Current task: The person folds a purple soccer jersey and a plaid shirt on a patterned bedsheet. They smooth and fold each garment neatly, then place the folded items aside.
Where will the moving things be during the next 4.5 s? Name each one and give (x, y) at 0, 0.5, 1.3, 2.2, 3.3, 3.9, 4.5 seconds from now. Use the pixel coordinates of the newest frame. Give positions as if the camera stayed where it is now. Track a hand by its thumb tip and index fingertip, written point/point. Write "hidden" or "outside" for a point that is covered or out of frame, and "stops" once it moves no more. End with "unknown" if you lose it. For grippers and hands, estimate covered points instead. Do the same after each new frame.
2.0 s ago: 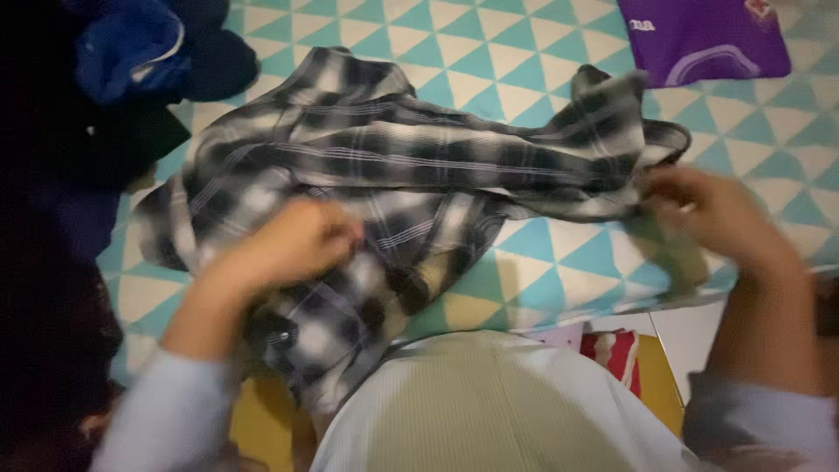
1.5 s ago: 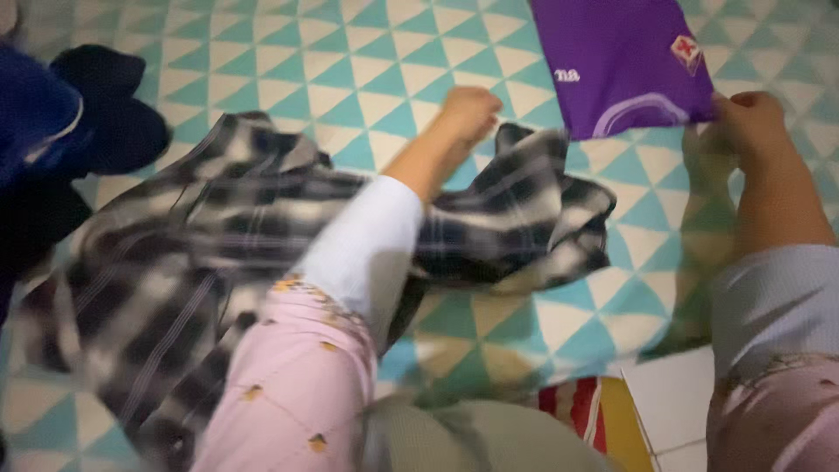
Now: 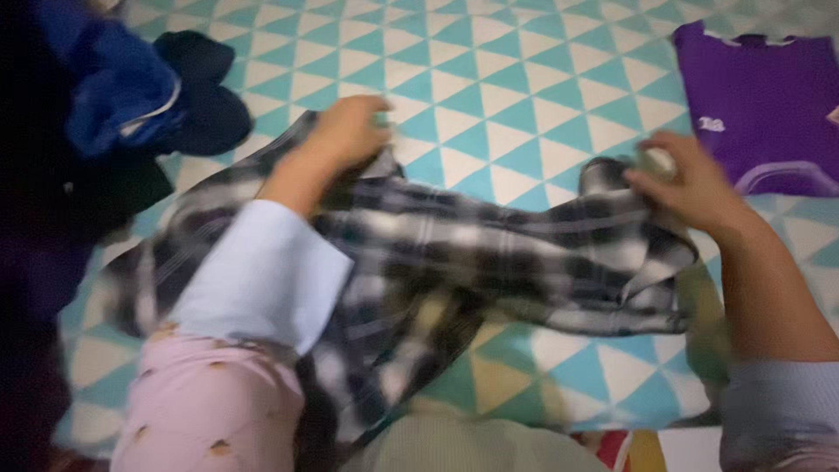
black and white plaid shirt: (400, 269) (415, 261) (365, 151) (390, 265) (435, 261) stops
left hand: (383, 134)/(383, 109) (298, 134)/(290, 124) (255, 193)/(240, 166) (199, 420)/(212, 374) (210, 178)/(182, 171) (191, 200)/(170, 190) (324, 183)/(309, 145)
right hand: (632, 180)/(644, 146) (638, 162)/(635, 145) (573, 179)/(579, 137) (680, 328)/(677, 295) (466, 257)/(478, 214) (466, 260)/(475, 219) (380, 199)/(383, 164)

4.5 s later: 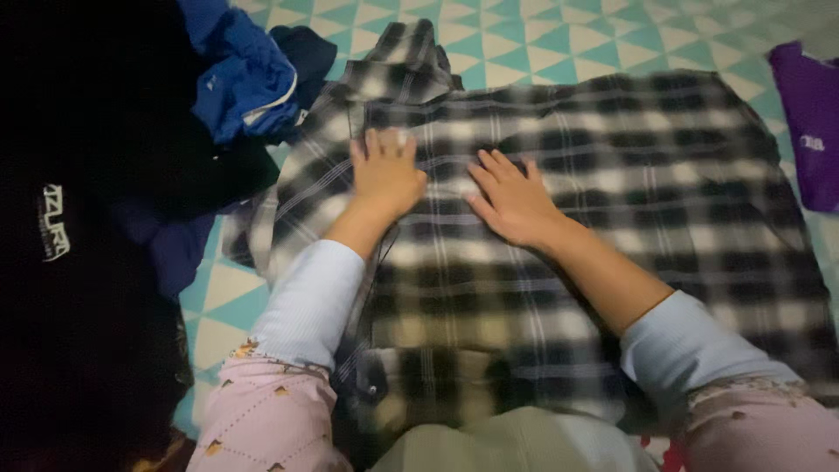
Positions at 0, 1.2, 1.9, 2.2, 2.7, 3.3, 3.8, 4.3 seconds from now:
black and white plaid shirt: (537, 262) (510, 222) (522, 216) (517, 219) (513, 222) (513, 215) (523, 235) (525, 227)
left hand: (419, 179)/(407, 141) (474, 168)/(464, 123) (462, 150)/(453, 116) (456, 139)/(438, 107) (453, 135)/(435, 102) (400, 116)/(388, 87) (367, 106)/(340, 97) (342, 104)/(317, 102)
right hand: (473, 200)/(477, 166) (462, 90)/(482, 76) (535, 135)/(540, 105) (659, 87)/(662, 72) (690, 66)/(709, 62) (607, 104)/(637, 79) (449, 150)/(455, 112) (452, 155)/(460, 113)

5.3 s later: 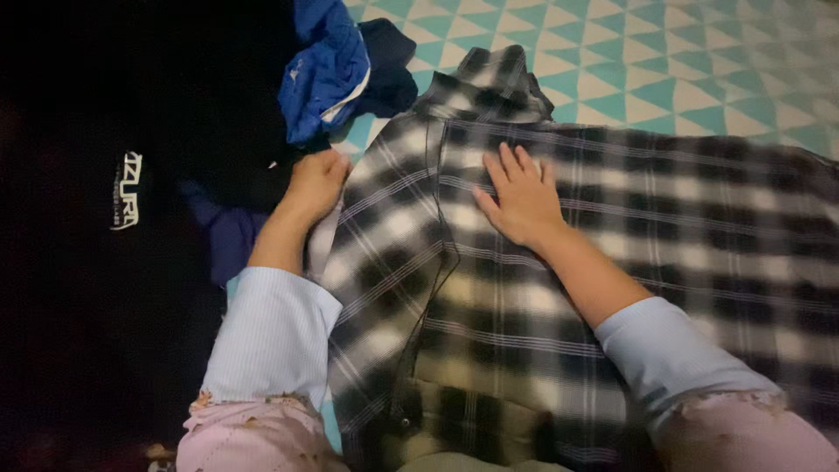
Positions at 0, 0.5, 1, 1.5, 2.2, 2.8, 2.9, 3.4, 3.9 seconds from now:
black and white plaid shirt: (557, 308) (540, 299) (535, 289) (545, 332) (584, 337) (587, 335) (587, 326) (576, 318) (573, 318)
left hand: (349, 156)/(343, 167) (365, 180)/(356, 185) (363, 181)/(362, 189) (347, 177)/(353, 173) (342, 191)/(341, 186) (401, 209)/(399, 192) (437, 215)/(432, 189) (447, 226)/(429, 181) (421, 188)/(405, 177)
right hand: (477, 194)/(489, 154) (442, 146)/(453, 135) (525, 83)/(532, 64) (556, 313)/(552, 279) (517, 402)/(495, 364) (696, 311)/(727, 278) (685, 291)/(703, 258) outside (814, 251)/(805, 218)

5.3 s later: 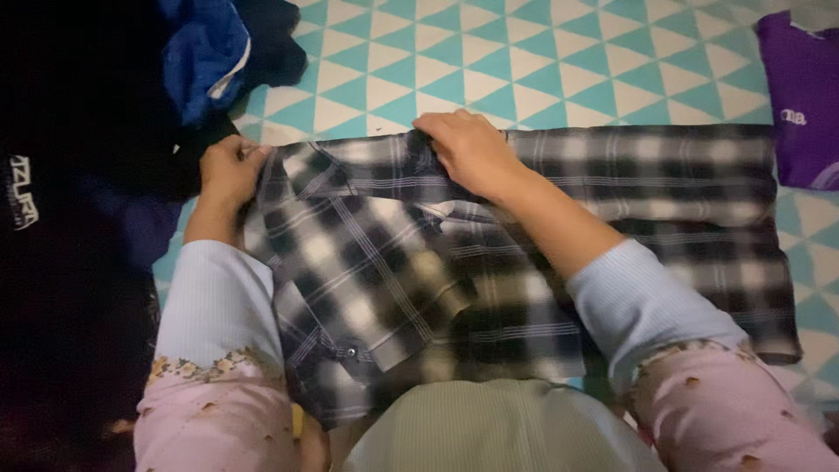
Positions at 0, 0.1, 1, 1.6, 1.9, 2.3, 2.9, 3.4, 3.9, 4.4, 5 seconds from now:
black and white plaid shirt: (505, 256) (505, 256) (493, 261) (504, 257) (500, 255) (492, 266) (509, 261) (503, 258) (510, 256) (504, 250) (492, 244)
left hand: (269, 150)/(256, 149) (267, 151)/(254, 152) (238, 160)/(241, 148) (252, 152)/(245, 146) (243, 157)/(243, 145) (294, 217)/(334, 225) (317, 225)/(304, 220) (397, 202)/(379, 170) (401, 203)/(378, 169) (319, 162)/(291, 139) (279, 141)/(259, 129)
right hand: (441, 148)/(423, 124) (437, 143)/(421, 129) (561, 145)/(593, 141) (414, 343)/(374, 319) (431, 344)/(385, 326) (425, 218)/(403, 202) (420, 205)/(417, 178) (413, 202)/(428, 156) (516, 181)/(537, 144) (676, 155)/(708, 125) (669, 138)/(684, 125)

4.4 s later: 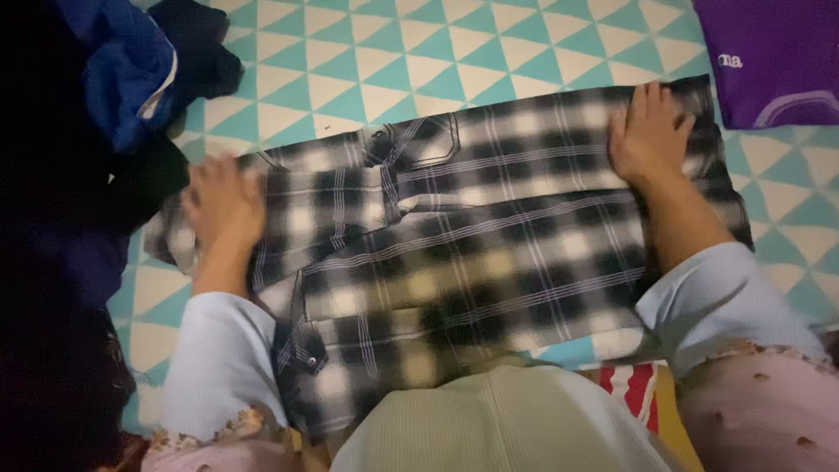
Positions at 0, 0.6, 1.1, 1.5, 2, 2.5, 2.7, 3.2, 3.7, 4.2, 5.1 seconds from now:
black and white plaid shirt: (459, 236) (450, 231) (459, 206) (464, 212) (418, 240) (385, 230) (397, 204) (425, 182) (419, 171) (406, 167) (432, 217)
left hand: (255, 173)/(224, 154) (215, 157)/(193, 147) (278, 161)/(260, 136) (256, 273)/(238, 237) (206, 335)/(220, 308) (209, 327)/(210, 303) (220, 306)/(210, 304) (202, 285)/(197, 289) (188, 266)/(183, 272) (178, 264)/(174, 269) (180, 292)/(167, 292)
right hand: (616, 118)/(644, 84) (611, 101)/(624, 86) (500, 136)/(509, 101) (559, 173)/(590, 137) (366, 355)/(355, 308) (383, 158)/(367, 144) (336, 114)/(317, 91) (366, 190)/(350, 146) (687, 123)/(702, 133) (660, 107)/(676, 98) (729, 183)/(738, 203)

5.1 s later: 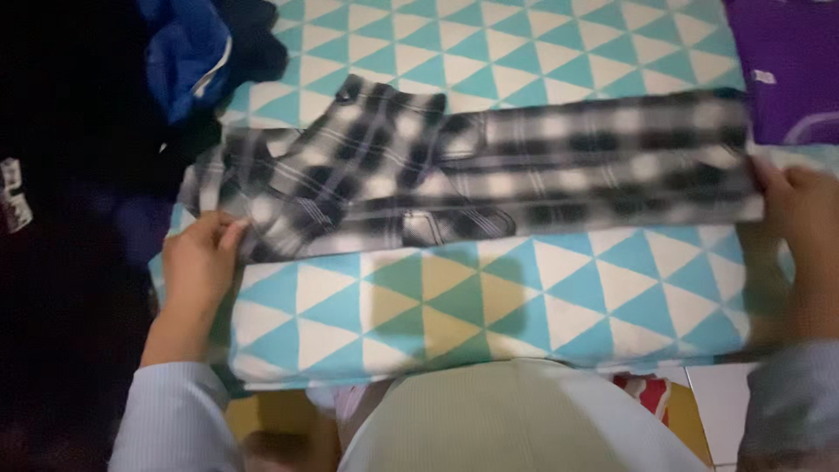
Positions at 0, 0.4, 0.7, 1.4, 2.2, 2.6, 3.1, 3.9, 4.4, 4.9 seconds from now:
black and white plaid shirt: (478, 177) (485, 221) (466, 215) (463, 230) (472, 222) (473, 223) (479, 214) (483, 207) (472, 202) (463, 199)
left hand: (246, 221)/(233, 221) (243, 286)/(235, 284) (217, 312)/(217, 302) (240, 280)/(225, 254) (371, 263)/(372, 224) (352, 240)/(348, 207) (357, 229)/(364, 197) (371, 220)/(343, 186) (362, 215)/(336, 180) (352, 214)/(333, 185)
right hand: (761, 170)/(768, 192) (590, 228)/(605, 233) (581, 225)/(594, 226) (602, 207)/(617, 193) (404, 149)/(429, 124) (389, 166)/(390, 154) (403, 258)/(397, 212) (561, 223)/(574, 178) (579, 160)/(609, 119) (690, 121)/(733, 97)

